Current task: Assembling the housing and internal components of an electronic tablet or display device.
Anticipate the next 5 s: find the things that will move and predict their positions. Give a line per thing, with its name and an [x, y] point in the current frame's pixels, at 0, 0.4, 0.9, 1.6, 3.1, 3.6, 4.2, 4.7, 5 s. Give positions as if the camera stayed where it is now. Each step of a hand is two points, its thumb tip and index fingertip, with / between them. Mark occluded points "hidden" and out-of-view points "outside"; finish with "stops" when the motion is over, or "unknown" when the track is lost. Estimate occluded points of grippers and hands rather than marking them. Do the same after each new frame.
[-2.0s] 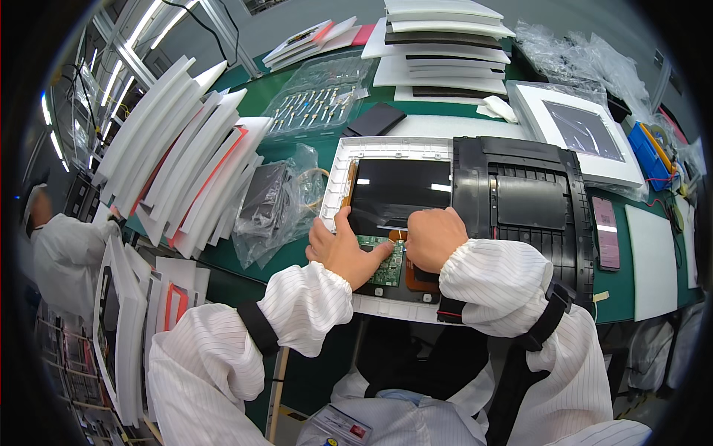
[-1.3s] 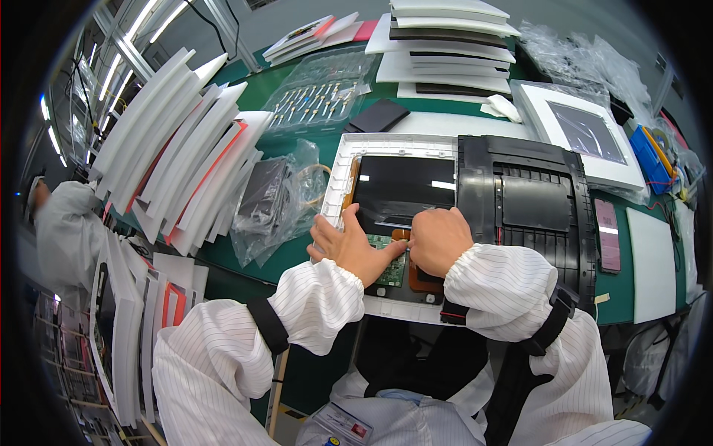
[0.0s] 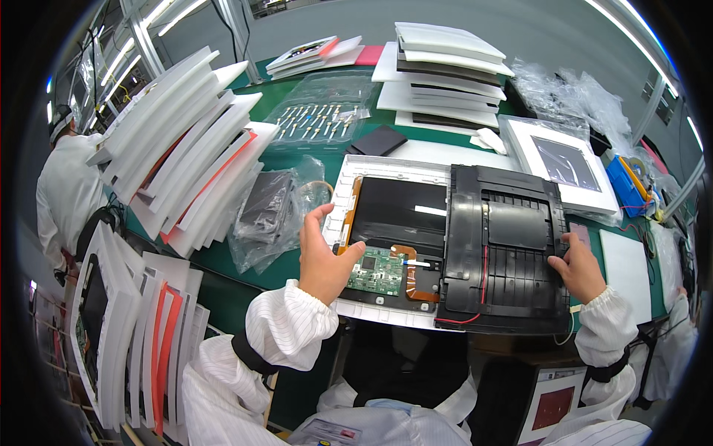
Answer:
white-framed display device: [388, 240] [383, 239] [382, 238] [399, 285] [435, 236] [434, 235] [408, 247] [398, 238] [398, 238]
black plastic back cover: [505, 248] [506, 247] [524, 228] [369, 215] [359, 225] [358, 224] [401, 235] stops
left hand: [358, 246]/[328, 210] [348, 257]/[324, 223] [340, 263]/[320, 236] [315, 208]/[322, 183] [287, 251]/[293, 231] [285, 251]/[292, 232] [323, 252]/[326, 233] [324, 257]/[316, 236] [328, 261]/[314, 234]
right hand: [554, 259]/[565, 239] [567, 260]/[574, 250] [596, 212]/[599, 214] [383, 172]/[399, 155] [458, 282]/[454, 275] [457, 284]/[450, 274] [465, 253]/[473, 240] [463, 262]/[473, 248] [463, 263]/[472, 245]

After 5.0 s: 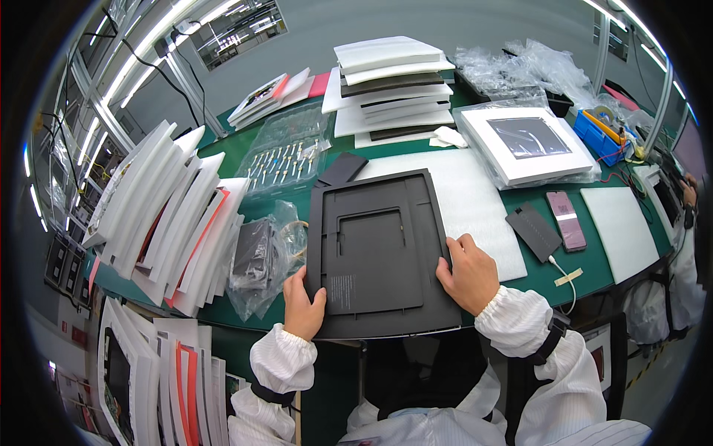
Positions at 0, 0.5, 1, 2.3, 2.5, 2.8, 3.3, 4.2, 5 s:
white-framed display device: [379, 255] [379, 258] [382, 258] [379, 260] [380, 259] [384, 259] [382, 257] [382, 241] [449, 244]
black plastic back cover: [379, 253] [379, 257] [382, 257] [379, 259] [380, 258] [383, 257] [382, 256] [386, 241] [449, 244]
left hand: [321, 291]/[303, 270] [316, 289]/[302, 255] [316, 288]/[307, 252] [316, 293]/[322, 257] [321, 291]/[324, 256] [323, 289]/[321, 257] [320, 293]/[314, 257] [326, 280]/[309, 247] [384, 298]/[371, 256]
right hand: [446, 263]/[451, 244] [430, 350]/[418, 336] [429, 352]/[415, 334] [450, 296]/[452, 258] [450, 292]/[453, 257] [449, 268]/[452, 238] [444, 269]/[447, 233] [460, 225]/[460, 217] [528, 279]/[527, 253]

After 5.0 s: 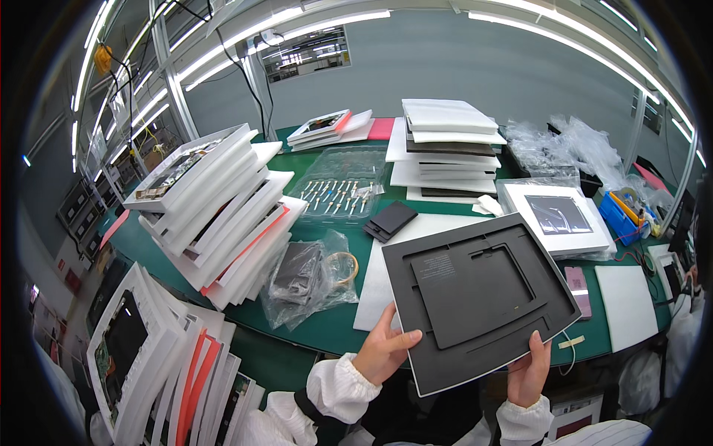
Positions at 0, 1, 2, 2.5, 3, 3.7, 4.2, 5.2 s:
white-framed display device: [477, 299] [447, 300] stops
black plastic back cover: [477, 299] [447, 300] stops
flat black battery pack: [548, 299] [548, 299] [548, 299] [548, 299] [548, 299] [550, 292] [461, 258] [461, 289]
white charging cable: [572, 346] [572, 346] [572, 346] [572, 346] [558, 329] [560, 323] [574, 343] [574, 343]
black battery in clear plastic bag: [300, 271] [300, 271] [298, 264] [289, 238] [322, 263] [299, 273] stops
left hand: [419, 333]/[410, 298] [368, 285]/[365, 253] [295, 274]/[277, 249] [296, 252]/[281, 234] [331, 268]/[317, 239] [542, 300]/[531, 291] [445, 264]/[441, 251] [445, 295]/[438, 283]
right hand: [538, 336]/[540, 315] [470, 354]/[452, 369] [527, 346]/[526, 344] [537, 340]/[535, 339] [552, 329]/[559, 327] [554, 329]/[557, 331] [549, 325]/[557, 314] [484, 284]/[481, 256]

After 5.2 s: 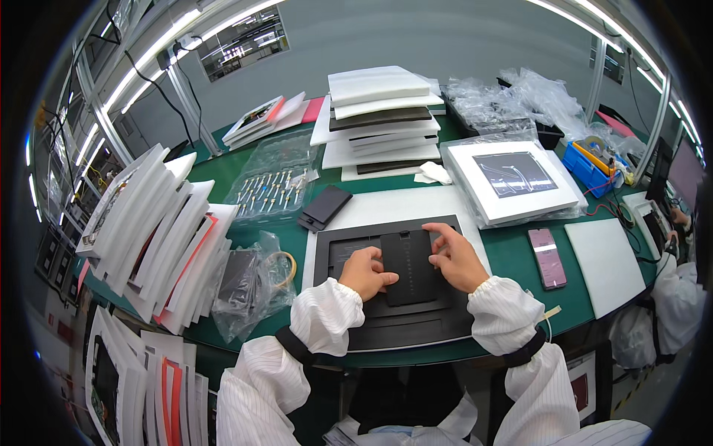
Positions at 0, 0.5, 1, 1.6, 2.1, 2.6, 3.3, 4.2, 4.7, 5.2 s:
white-framed display device: [390, 288] [390, 288] [390, 288] [399, 289] [395, 278] [393, 279] [397, 281] [397, 281] [392, 275] [395, 265]
black plastic back cover: [390, 288] [390, 288] [390, 288] [399, 289] [395, 278] [393, 279] [397, 281] [397, 281] [392, 276] [397, 244]
flat black battery pack: [409, 268] [410, 265] [409, 267] [410, 275] [405, 266] [405, 266] [404, 271] [403, 275] [405, 266] [406, 239]
left hand: [394, 276]/[385, 263] [394, 282]/[380, 259] [398, 274]/[398, 241] [395, 259]/[394, 224] [372, 296]/[369, 257] [347, 349]/[348, 320] [396, 291]/[394, 257] [394, 299]/[394, 260] [354, 364]/[358, 340] [320, 300]/[313, 260]
right hand: [434, 259]/[426, 229] [434, 260]/[426, 231] [420, 247]/[423, 218] [414, 253]/[419, 221] [436, 288]/[441, 255] [447, 342]/[440, 319] [426, 274]/[417, 255] [403, 250]/[409, 223] [461, 340]/[454, 328] [481, 277]/[473, 257]

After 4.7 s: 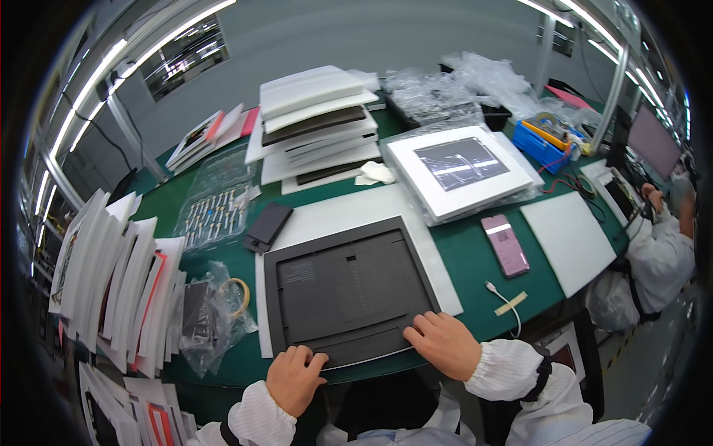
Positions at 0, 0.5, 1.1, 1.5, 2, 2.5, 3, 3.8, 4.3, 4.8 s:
white-framed display device: [348, 292] [342, 290] [326, 205] [354, 261] [363, 276] [358, 281] [358, 281] [357, 280] [364, 284] [534, 249]
black plastic back cover: [348, 292] [341, 268] hidden hidden hidden hidden hidden hidden hidden hidden
flat black battery pack: [359, 281] [355, 254] hidden hidden hidden hidden hidden hidden hidden hidden
left hand: [326, 384]/[325, 361] [277, 332]/[261, 296] [252, 240]/[244, 226] [275, 265]/[278, 268] [287, 282]/[286, 286] [268, 293]/[266, 278] [361, 384]/[365, 379] [285, 343]/[288, 344] [297, 361]/[298, 358] [482, 361]/[468, 344]
right hand: [429, 346]/[418, 336] [434, 289]/[422, 272] [414, 197]/[413, 181] [438, 230]/[437, 229] [433, 250]/[433, 253] [445, 283]/[445, 273] [463, 301]/[468, 290] [461, 308]/[461, 306] [413, 328]/[419, 313] [584, 300]/[582, 285]

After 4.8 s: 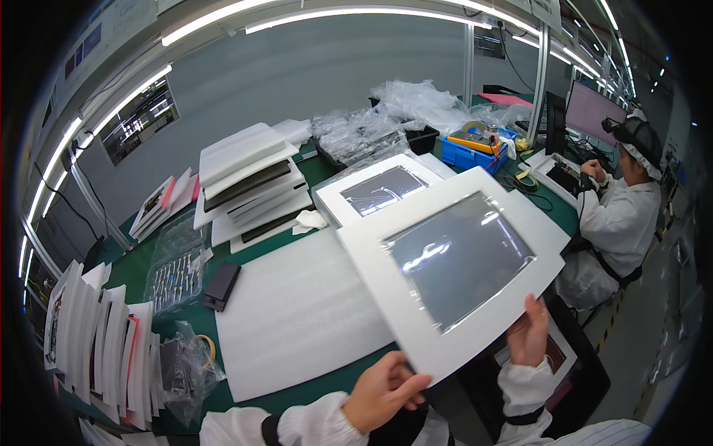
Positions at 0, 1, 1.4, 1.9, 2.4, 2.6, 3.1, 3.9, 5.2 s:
white-framed display device: [459, 262] [520, 251] [523, 243] stops
white-framed display device: [382, 190] [396, 188] [402, 179] [361, 165] [269, 322] [270, 344] [296, 345] [295, 346] [302, 343]
left hand: [423, 378]/[412, 365] [361, 227]/[352, 234] [374, 204]/[363, 209] [293, 247]/[282, 223] [215, 391]/[206, 376] [231, 407]/[239, 399] [320, 425]/[310, 413] [324, 422]/[307, 416] [292, 386]/[281, 365]
right hand: [530, 296]/[527, 281] [568, 270]/[564, 268] [583, 261]/[592, 249] [502, 255]/[502, 237] [307, 240]/[282, 252] [303, 322]/[316, 286] [377, 351]/[373, 316] [367, 329]/[366, 302] [369, 353]/[374, 317]

